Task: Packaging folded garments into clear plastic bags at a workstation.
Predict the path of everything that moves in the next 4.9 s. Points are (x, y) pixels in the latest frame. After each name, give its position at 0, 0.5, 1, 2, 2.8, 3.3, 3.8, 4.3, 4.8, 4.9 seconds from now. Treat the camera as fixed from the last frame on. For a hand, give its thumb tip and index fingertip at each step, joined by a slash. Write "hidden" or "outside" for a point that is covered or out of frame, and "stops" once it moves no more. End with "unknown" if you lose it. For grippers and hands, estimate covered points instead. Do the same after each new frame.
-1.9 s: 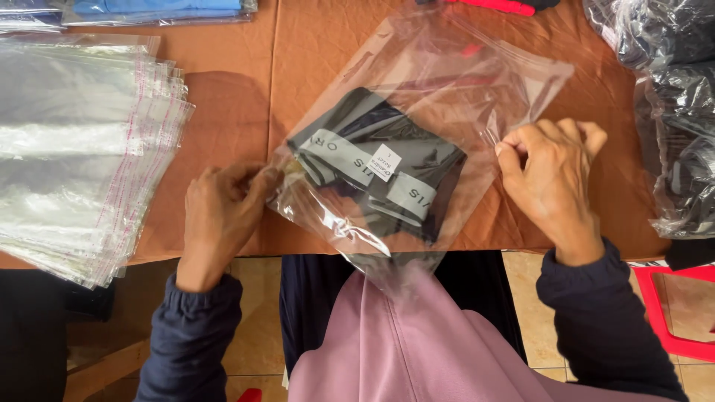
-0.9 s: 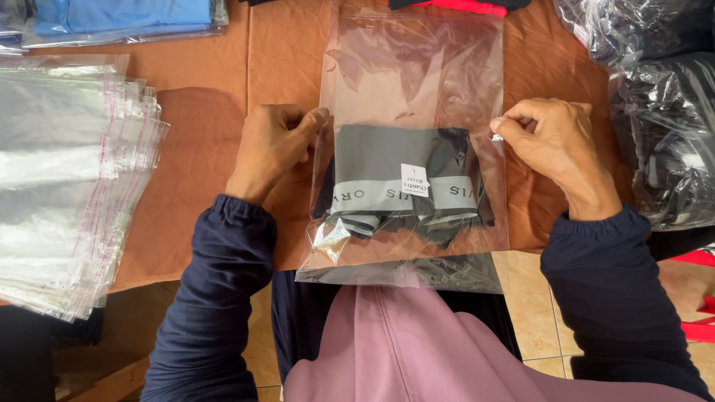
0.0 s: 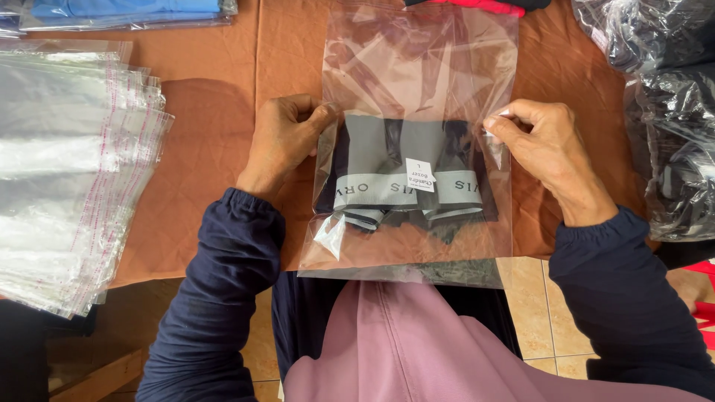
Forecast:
clear plastic bag of folded dark boxer shorts: (411, 156) (413, 139) (437, 124) (419, 99) (416, 104) (402, 36) (393, 146) (386, 146) (383, 130) (313, 93)
left hand: (336, 104)/(330, 131) (319, 77)/(327, 93) (329, 56)/(344, 84) (268, 64)/(294, 78) (273, 61)/(297, 83) outside/(245, 59) (304, 223)/(308, 221) (295, 208)/(278, 191) (247, 195)/(241, 170) (263, 203)/(265, 175)
right hand: (486, 120)/(488, 134) (517, 90)/(509, 98) (567, 108)/(555, 109) (594, 53)/(573, 53) (567, 51)/(550, 60) outside (494, 186)/(490, 193) (373, 232)/(380, 190) (301, 164)/(313, 172) (303, 108)/(329, 136)

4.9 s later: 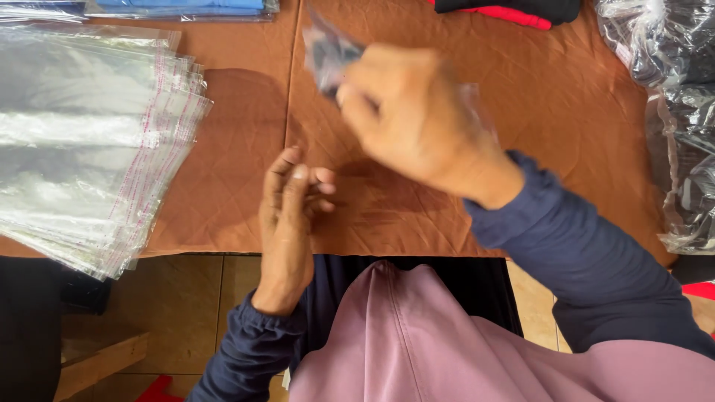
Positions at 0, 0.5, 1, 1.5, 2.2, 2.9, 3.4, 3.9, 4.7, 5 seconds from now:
clear plastic bag of folded dark boxer shorts: (363, 69) (467, 122) (448, 158) (448, 160) (454, 162) (454, 164) (447, 161) (415, 121) (419, 120) (421, 119)
left hand: (301, 173)/(301, 151) (357, 170)/(374, 159) (374, 211)/(335, 146) (352, 116)/(338, 122) (369, 101)/(374, 98) (376, 113)/(356, 117) (376, 102)/(370, 111) (343, 56)/(340, 33) (348, 53)/(331, 30) (346, 47)/(329, 27)
right hand: (352, 82)/(372, 110) (544, 80)/(545, 77) (573, 174)/(565, 167) (513, 82)/(510, 86) (532, 93)/(530, 91) (527, 97)/(524, 102) (521, 102)/(518, 104) (510, 86)/(515, 63) (515, 78)/(522, 65) (524, 70)/(531, 47)

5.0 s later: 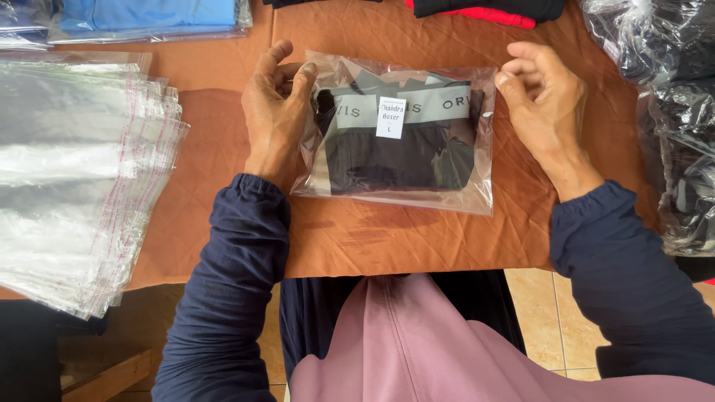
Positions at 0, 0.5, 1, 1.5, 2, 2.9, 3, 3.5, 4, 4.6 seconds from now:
left hand: (309, 67)/(291, 45) (329, 86)/(331, 71) (336, 98)/(336, 70) (303, 174)/(296, 179) (303, 179)/(297, 180) (494, 274)/(472, 196) (493, 275)/(470, 197) (499, 286)/(482, 207) (465, 240)/(438, 161) (410, 171)/(382, 103)
right hand: (503, 74)/(509, 50) (385, 200)/(380, 191) (389, 196)/(385, 211) (499, 199)/(502, 209) (496, 200)/(499, 211) (498, 76)/(497, 91) (491, 73)/(492, 91) (496, 80)/(490, 89) (499, 67)/(508, 51) (418, 160)/(425, 105)

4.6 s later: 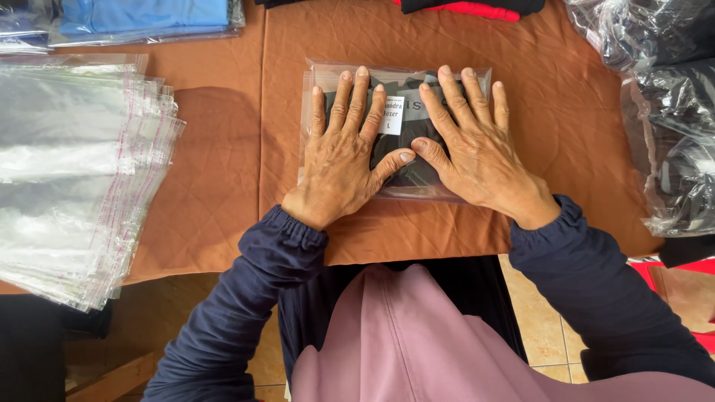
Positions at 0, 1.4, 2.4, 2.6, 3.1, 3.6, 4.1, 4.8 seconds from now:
left hand: (411, 154)/(381, 87) (410, 152)/(383, 89) (396, 137)/(389, 85) (397, 139)/(390, 87) (396, 139)/(390, 89) (395, 140)/(388, 91) (395, 140)/(385, 94) (390, 144)/(381, 96)
right hand: (418, 143)/(423, 88) (417, 140)/(423, 85) (406, 143)/(411, 91) (406, 143)/(410, 91) (406, 142)/(410, 91) (404, 143)/(407, 90) (399, 145)/(406, 93) (394, 144)/(402, 96)

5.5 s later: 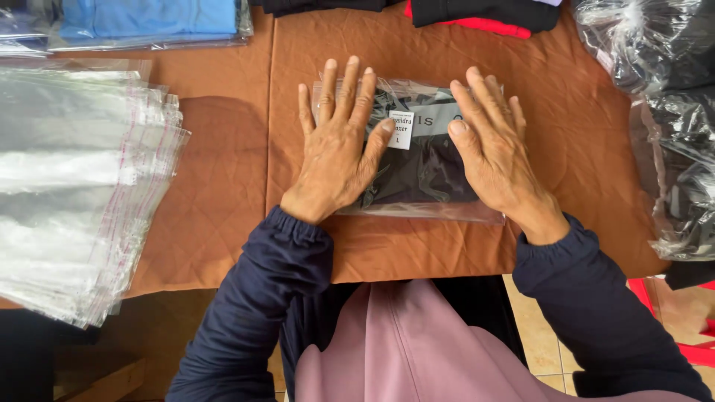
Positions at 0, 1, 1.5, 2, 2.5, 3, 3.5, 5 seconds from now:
left hand: (390, 123)/(371, 70) (383, 95)/(352, 49) (435, 162)/(417, 98) (438, 164)/(416, 97) (432, 157)/(416, 92) (392, 122)/(362, 69) (393, 124)/(362, 75) (421, 138)/(397, 82)
right hand: (457, 124)/(454, 83) (440, 132)/(447, 83) (412, 145)/(419, 94) (410, 144)/(417, 93) (428, 133)/(433, 75) (454, 115)/(473, 69) (450, 115)/(471, 68) (419, 147)/(429, 88)

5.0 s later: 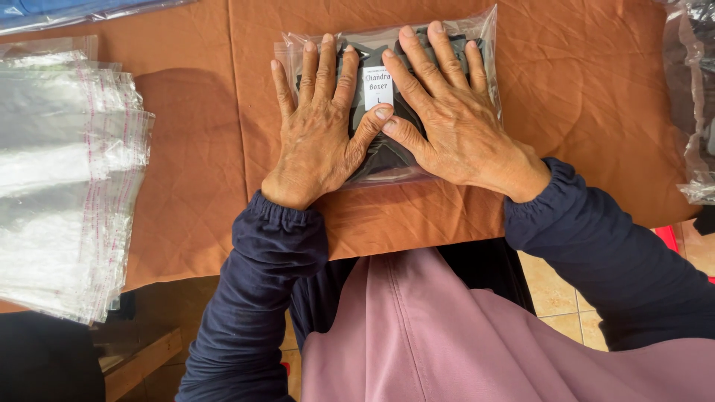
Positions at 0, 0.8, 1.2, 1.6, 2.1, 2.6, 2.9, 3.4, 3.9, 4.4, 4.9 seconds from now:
left hand: (386, 112)/(352, 51) (382, 121)/(348, 58) (339, 85)/(290, 27) (352, 99)/(305, 50) (361, 96)/(309, 25) (390, 124)/(359, 60) (388, 123)/(360, 59) (385, 124)/(353, 46) (352, 163)/(308, 106) (349, 156)/(303, 97) (364, 119)/(331, 56)
right hand: (384, 123)/(386, 53) (388, 127)/(388, 59) (430, 70)/(444, 3) (420, 83)/(443, 20) (410, 90)/(424, 9) (385, 124)/(385, 55) (383, 121)/(385, 54) (411, 116)/(409, 45) (454, 155)/(463, 88) (466, 136)/(469, 72) (446, 95)/(450, 27)

